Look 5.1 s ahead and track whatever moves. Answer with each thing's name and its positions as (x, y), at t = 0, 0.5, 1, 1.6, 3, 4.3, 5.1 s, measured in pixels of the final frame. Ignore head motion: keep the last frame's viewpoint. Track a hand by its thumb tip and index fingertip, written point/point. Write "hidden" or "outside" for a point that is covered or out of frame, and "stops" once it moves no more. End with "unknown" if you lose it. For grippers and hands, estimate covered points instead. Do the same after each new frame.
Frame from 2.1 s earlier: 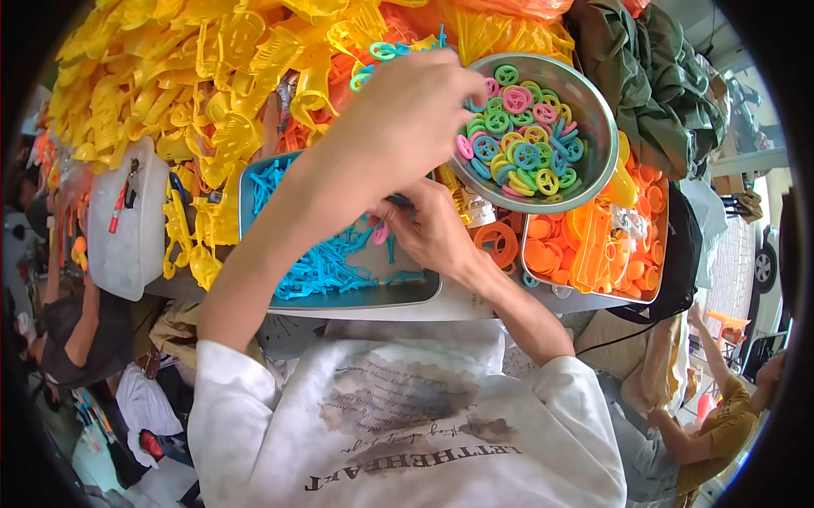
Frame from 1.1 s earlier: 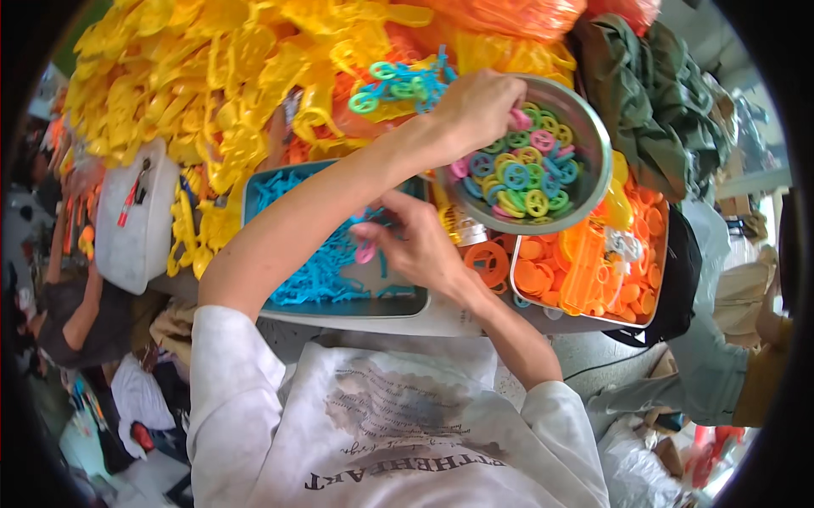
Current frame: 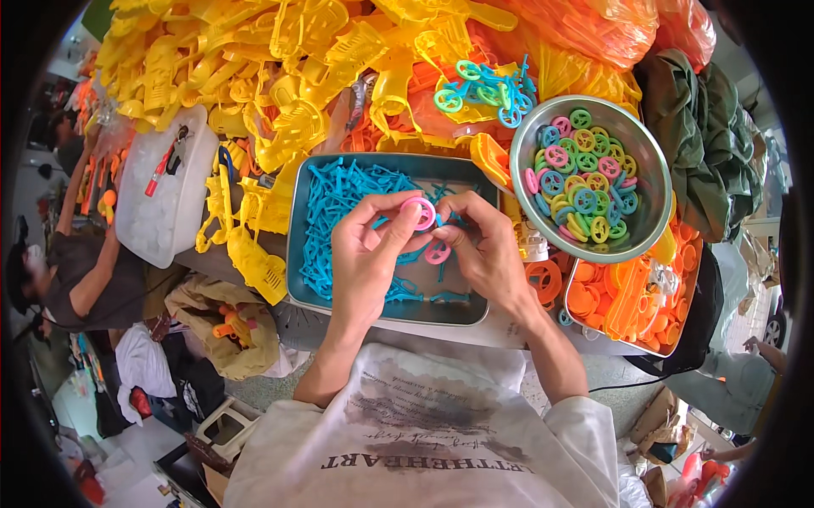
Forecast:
blue toy bicycle frame with pink wheel: (439, 236) (435, 240) (433, 240) (431, 242) (438, 251) (417, 220) (447, 138)
pink toy wheel: (417, 213) (418, 215) (421, 221) (415, 228) (418, 226) (381, 216) (404, 148)
left hand: (413, 207)/(416, 195) (415, 215)/(412, 203) (413, 219)/(415, 208) (412, 223)/(413, 217) (411, 212)/(430, 208) (391, 221)/(376, 204) (416, 148)/(413, 128)
right hand: (438, 230)/(439, 218) (437, 234)/(436, 224) (433, 240)/(441, 224) (432, 244)/(445, 230) (425, 244)/(447, 241) (421, 246)/(429, 217) (464, 152)/(472, 146)

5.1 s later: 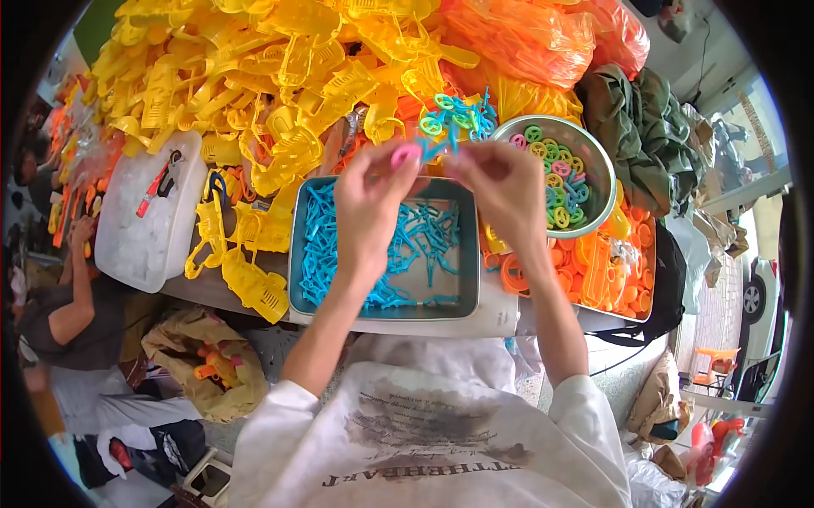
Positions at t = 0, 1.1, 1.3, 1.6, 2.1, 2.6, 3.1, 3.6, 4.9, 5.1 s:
blue toy bicycle frame with pink wheel: (436, 150) (454, 108) stops
pink toy wheel: (406, 156) (431, 108) stops
blue toy bicycle frame: hidden hidden (408, 216) (417, 225) (433, 204) (450, 191) (471, 186) (511, 203) (449, 228) (447, 238)
left hand: (416, 157)/(409, 143) (390, 229)/(398, 220) (396, 224)/(393, 215) (418, 236)/(410, 230) (391, 271)/(393, 260) (413, 254)/(422, 238) (423, 251)/(432, 238) (420, 227)/(423, 208) (381, 203)/(387, 198) (378, 193)/(383, 189)
right hand: (451, 160)/(455, 157) (434, 214)/(413, 200) (430, 218)/(415, 199) (423, 234)/(416, 219) (432, 216)/(431, 205) (463, 197)/(451, 188) (494, 194)/(469, 175) (526, 184)/(493, 197) (455, 227)/(458, 221) (454, 243)/(462, 231)

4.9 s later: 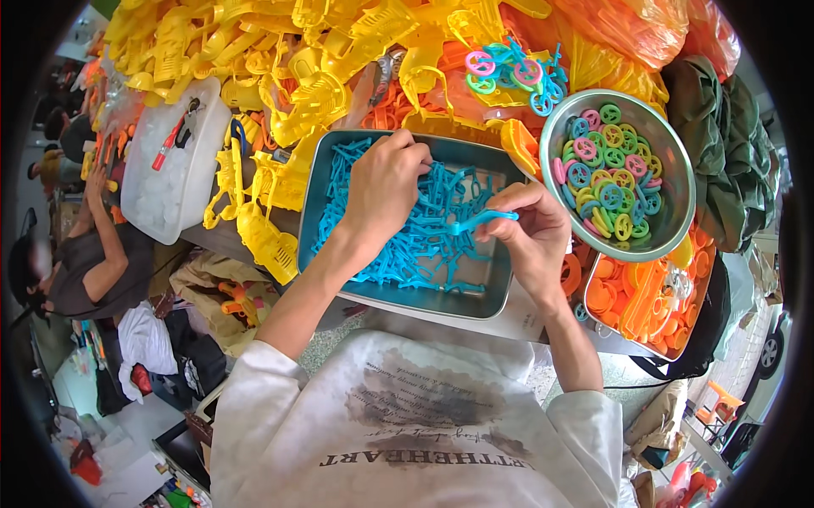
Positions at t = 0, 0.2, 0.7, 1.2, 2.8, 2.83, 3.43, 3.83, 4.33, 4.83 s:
blue toy bicycle frame: (485, 220) (480, 231) (488, 207) (471, 211) (473, 234) (472, 234) (479, 237) (479, 228) (487, 228) (480, 207)
small blue toy seat: hidden hidden (430, 189) (453, 190) (465, 210) (466, 211) (470, 215) (472, 211) (479, 218) (486, 201)
left hand: (417, 166)/(423, 161) (413, 156)/(418, 152) (422, 188)/(424, 183) (447, 198)/(444, 187) (457, 213)/(452, 211) (458, 215)/(451, 213) (464, 220)/(455, 223) (458, 220)/(455, 214) (452, 217)/(465, 210) (441, 193)/(468, 180)
right hand: (491, 222)/(498, 211) (487, 240)/(500, 226) (485, 211)/(498, 195) (467, 220)/(467, 207) (467, 241)/(480, 233) (467, 242)/(481, 235) (477, 235)/(488, 236) (476, 235)/(488, 226) (475, 235)/(474, 199) (466, 220)/(465, 191)

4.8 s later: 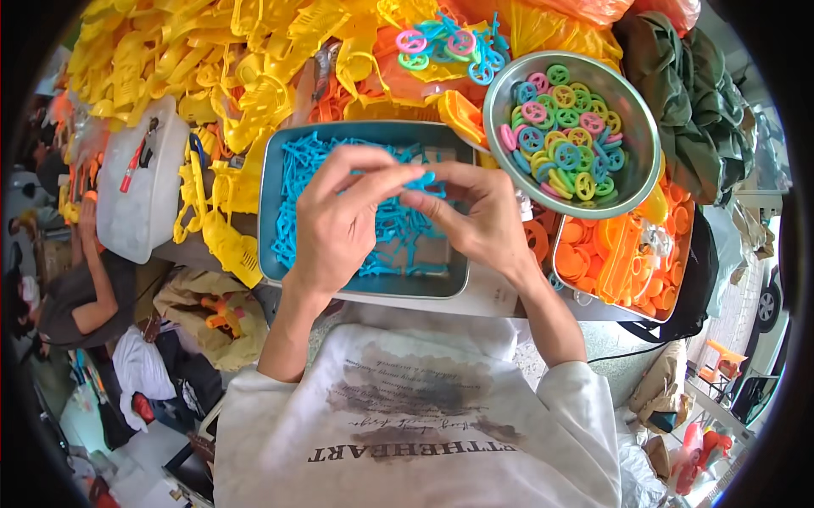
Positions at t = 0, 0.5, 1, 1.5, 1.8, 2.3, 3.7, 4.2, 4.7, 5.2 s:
blue toy bicycle frame: (424, 184) (446, 156) (441, 159) (433, 171) (426, 190) (426, 187) (427, 181) (423, 186) (415, 208) (413, 213)
small blue toy seat: (429, 177) (461, 149) (456, 153) (447, 169) (440, 190) (438, 187) (445, 179) (438, 186) (428, 206) (426, 211)
blue toy bicycle fork: hidden hidden hidden (367, 199) (390, 212) (395, 206) (406, 189) (406, 190) (394, 226) (393, 234)
blue toy handlebar: hidden hidden hidden hidden hidden hidden hidden (371, 184) (395, 203) (391, 206)
left hand: (382, 175)/(403, 158) (381, 245)/(389, 228) (371, 243)/(370, 233) (372, 202)/(363, 189) (372, 186)/(370, 177) (375, 191)/(381, 184) (393, 241)/(395, 228) (371, 183)/(367, 170) (383, 197)/(386, 189) (384, 203)/(389, 194)
right hand: (412, 200)/(408, 171) (441, 167)/(426, 156) (436, 172)/(421, 160) (420, 185)/(415, 170) (412, 196)/(412, 189) (411, 193)/(413, 187) (411, 190)/(405, 176) (407, 196)/(398, 187) (399, 230)/(390, 217) (399, 232)/(389, 221)

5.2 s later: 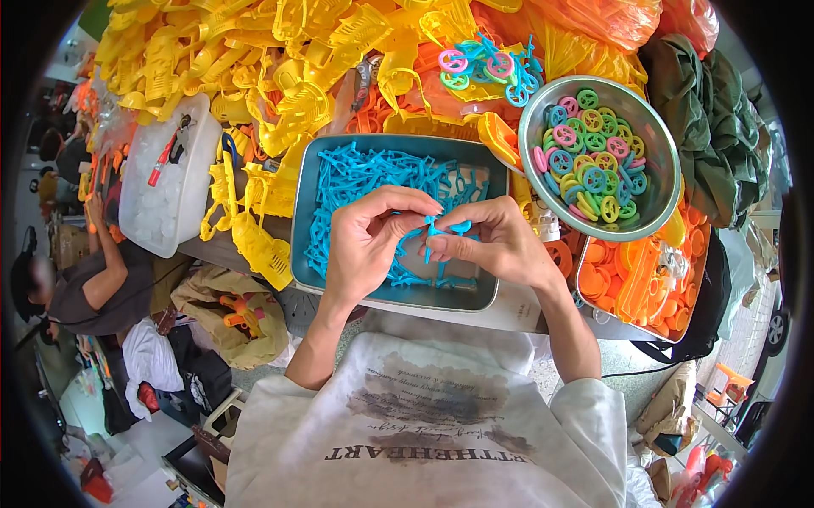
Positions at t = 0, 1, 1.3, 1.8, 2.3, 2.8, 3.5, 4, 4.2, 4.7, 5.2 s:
blue toy bicycle frame: (449, 227) (449, 237) (449, 239) (454, 234) (424, 215) (428, 220) (430, 231) (441, 215) (444, 209) (453, 195) (460, 181)
blue toy bicycle fork: (429, 246) (433, 260) (434, 263) (440, 259) hidden hidden hidden hidden hidden hidden hidden
blue toy handlebar: (429, 220) (429, 237) (431, 236) (440, 234) (421, 205) (421, 215) (419, 229) (434, 206) (441, 199) (458, 181) (474, 165)
pink toy wheel: hidden hidden hidden hidden hidden hidden hidden hidden hidden (565, 116) (446, 200)
left hand: (422, 216)/(428, 208) (423, 237)/(432, 227) (423, 236)/(431, 229) (445, 274)/(448, 226) (423, 232)/(422, 190) (423, 217)/(424, 204) (422, 216)/(428, 227) (416, 154)/(424, 146) (519, 144)/(524, 132) (563, 114)/(558, 102) (441, 208)/(439, 190)
right hand: (435, 246)/(425, 234) (437, 260)/(432, 256) (438, 264)/(431, 257) (444, 253)/(436, 252) (430, 230)/(420, 219) (434, 225)/(431, 220) (436, 229)/(436, 236) (445, 217)/(426, 229) (439, 218)/(423, 210) (438, 221)/(427, 207) (457, 197)/(450, 191)

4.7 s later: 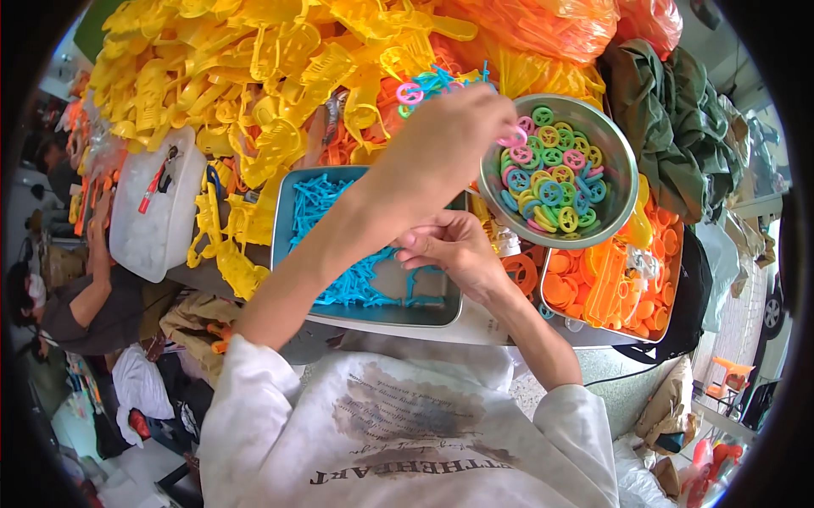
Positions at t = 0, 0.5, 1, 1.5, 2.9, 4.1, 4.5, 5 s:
blue toy handlebar: (415, 206) (430, 190) (416, 201) hidden hidden hidden hidden hidden
pink toy wheel: (511, 136) (404, 224) (390, 226) (370, 224) (384, 226) (388, 228) (385, 224) (392, 222)
left hand: (508, 134)/(504, 123) (399, 232)/(398, 216) (377, 234)/(386, 221) (370, 234)/(372, 201) (388, 235)/(384, 204) (385, 225)/(395, 207) (377, 226)/(394, 203) (385, 225)/(399, 204)
right hand: (400, 244)/(390, 232) (415, 221)/(410, 216) (411, 222)/(421, 186) (409, 235)/(415, 215) (420, 234)/(412, 227) (403, 232)/(410, 226) (403, 234)/(409, 223) (415, 230)/(413, 227)

